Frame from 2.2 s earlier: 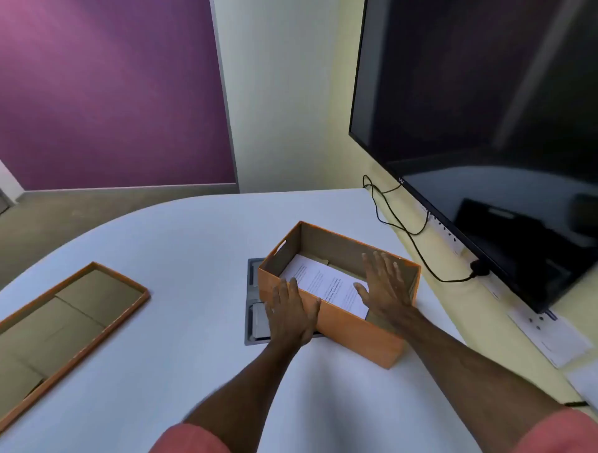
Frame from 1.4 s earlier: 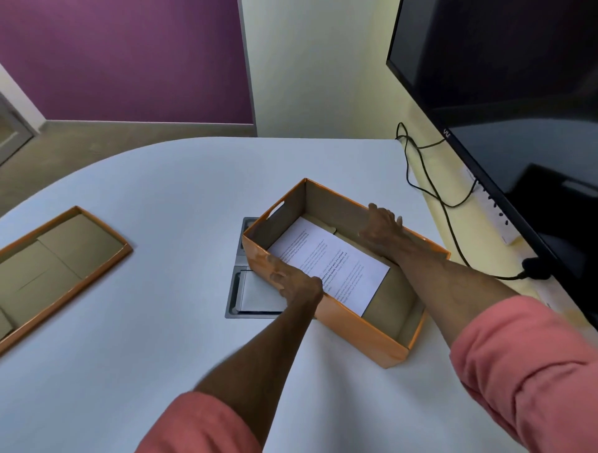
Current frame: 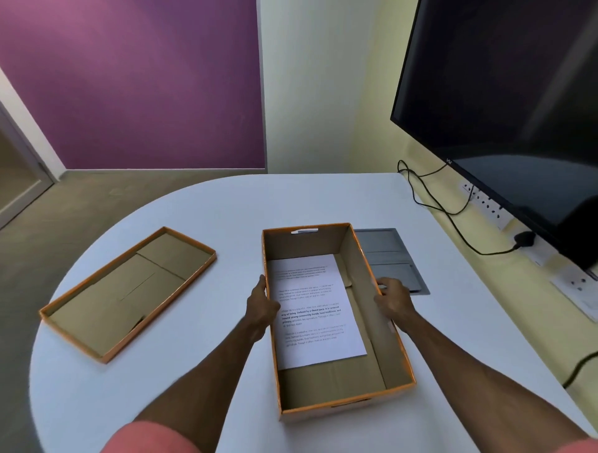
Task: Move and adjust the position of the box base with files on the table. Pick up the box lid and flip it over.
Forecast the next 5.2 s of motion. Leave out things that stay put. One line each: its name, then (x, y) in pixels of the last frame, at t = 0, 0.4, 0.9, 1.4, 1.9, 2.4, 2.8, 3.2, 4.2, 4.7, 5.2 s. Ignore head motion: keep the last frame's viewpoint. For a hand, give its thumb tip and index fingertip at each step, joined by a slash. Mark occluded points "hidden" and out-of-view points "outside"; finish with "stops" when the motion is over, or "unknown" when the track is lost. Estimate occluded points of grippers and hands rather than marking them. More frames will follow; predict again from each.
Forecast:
orange cardboard box base: (331, 318) (335, 345) (337, 355) (331, 353) (334, 313) stops
orange cardboard box lid: (131, 290) (131, 290) (131, 290) (131, 290) (131, 290) (131, 290) (131, 290) (131, 290) (152, 292) (157, 295) (158, 285)
left hand: (276, 305)/(267, 277) (279, 328)/(268, 305) (289, 340)/(282, 320) (293, 340)/(270, 317) (259, 313)/(234, 292) (167, 301)/(146, 284) (110, 289)/(96, 274) (90, 298)/(79, 283) (77, 307)/(76, 306) (107, 291)/(98, 284) (90, 287)/(94, 283)
right hand: (380, 299)/(375, 286) (387, 329)/(383, 314) (391, 344)/(393, 326) (383, 336)/(392, 321) (313, 300)/(325, 272) (199, 289)/(213, 258) (142, 282)/(163, 261) (133, 296)/(154, 276) (173, 300)/(182, 274) (188, 289)/(199, 281) (198, 278)/(199, 275)

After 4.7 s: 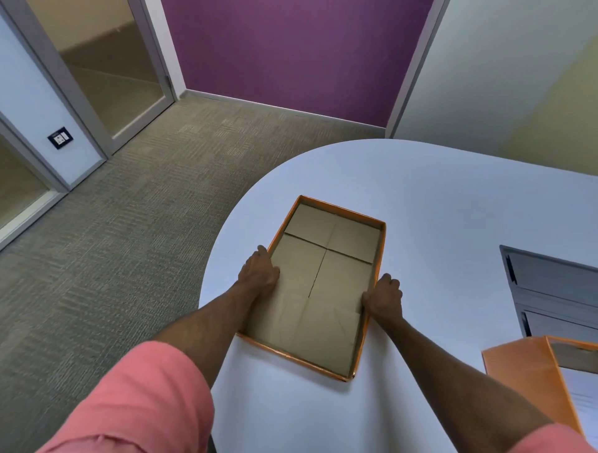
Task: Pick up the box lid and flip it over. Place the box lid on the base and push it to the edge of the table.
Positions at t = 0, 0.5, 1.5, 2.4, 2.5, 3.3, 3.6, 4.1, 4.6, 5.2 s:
orange cardboard box lid: (318, 282) (330, 277) outside outside outside outside outside outside outside outside
left hand: (277, 269)/(263, 254) (266, 264)/(268, 258) outside outside outside outside outside outside outside/(589, 410) outside/(597, 448)
right hand: (369, 296)/(380, 287) (398, 293)/(392, 284) outside outside outside outside outside outside outside outside

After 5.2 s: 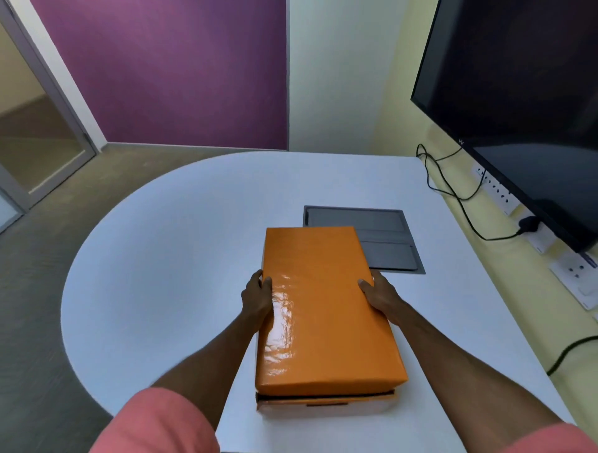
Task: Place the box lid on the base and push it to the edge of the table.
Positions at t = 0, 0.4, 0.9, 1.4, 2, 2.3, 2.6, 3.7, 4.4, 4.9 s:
orange cardboard box lid: (323, 305) (322, 314) (320, 315) (319, 315) (322, 315) (322, 317) (323, 317) (336, 310) (439, 321) (510, 358)
left hand: (268, 277)/(263, 273) (270, 290)/(259, 284) (276, 316)/(261, 323) (271, 318)/(259, 324) (300, 284)/(274, 261) (307, 283)/(280, 261) (306, 283)/(280, 259) (303, 285)/(279, 268) (408, 295)/(374, 276) (472, 319)/(432, 304)
right hand: (360, 279)/(365, 274) (360, 293)/(381, 286) (351, 318)/(377, 308) (350, 322)/(377, 310) (330, 280)/(357, 256) (326, 277)/(349, 257) (326, 277)/(350, 257) (360, 297)/(381, 278) (469, 311)/(483, 290) (543, 344)/(548, 320)

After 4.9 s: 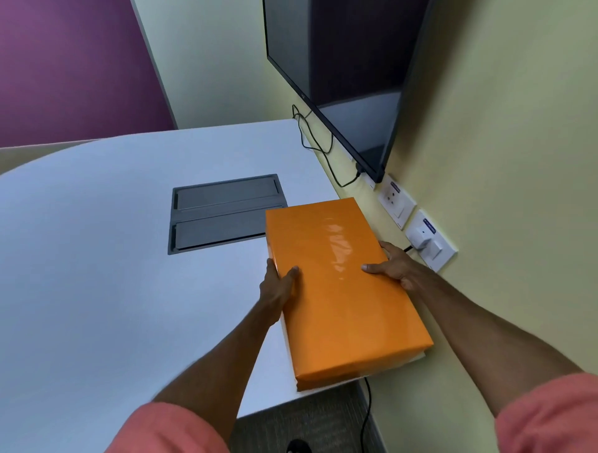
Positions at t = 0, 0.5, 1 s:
orange cardboard box lid: (337, 287) (351, 283) (352, 281)
left hand: (297, 263)/(273, 258) (315, 262)/(288, 256) (317, 267)/(289, 257)
right hand: (358, 268)/(370, 246) (372, 266)/(384, 244) (374, 264)/(386, 241)

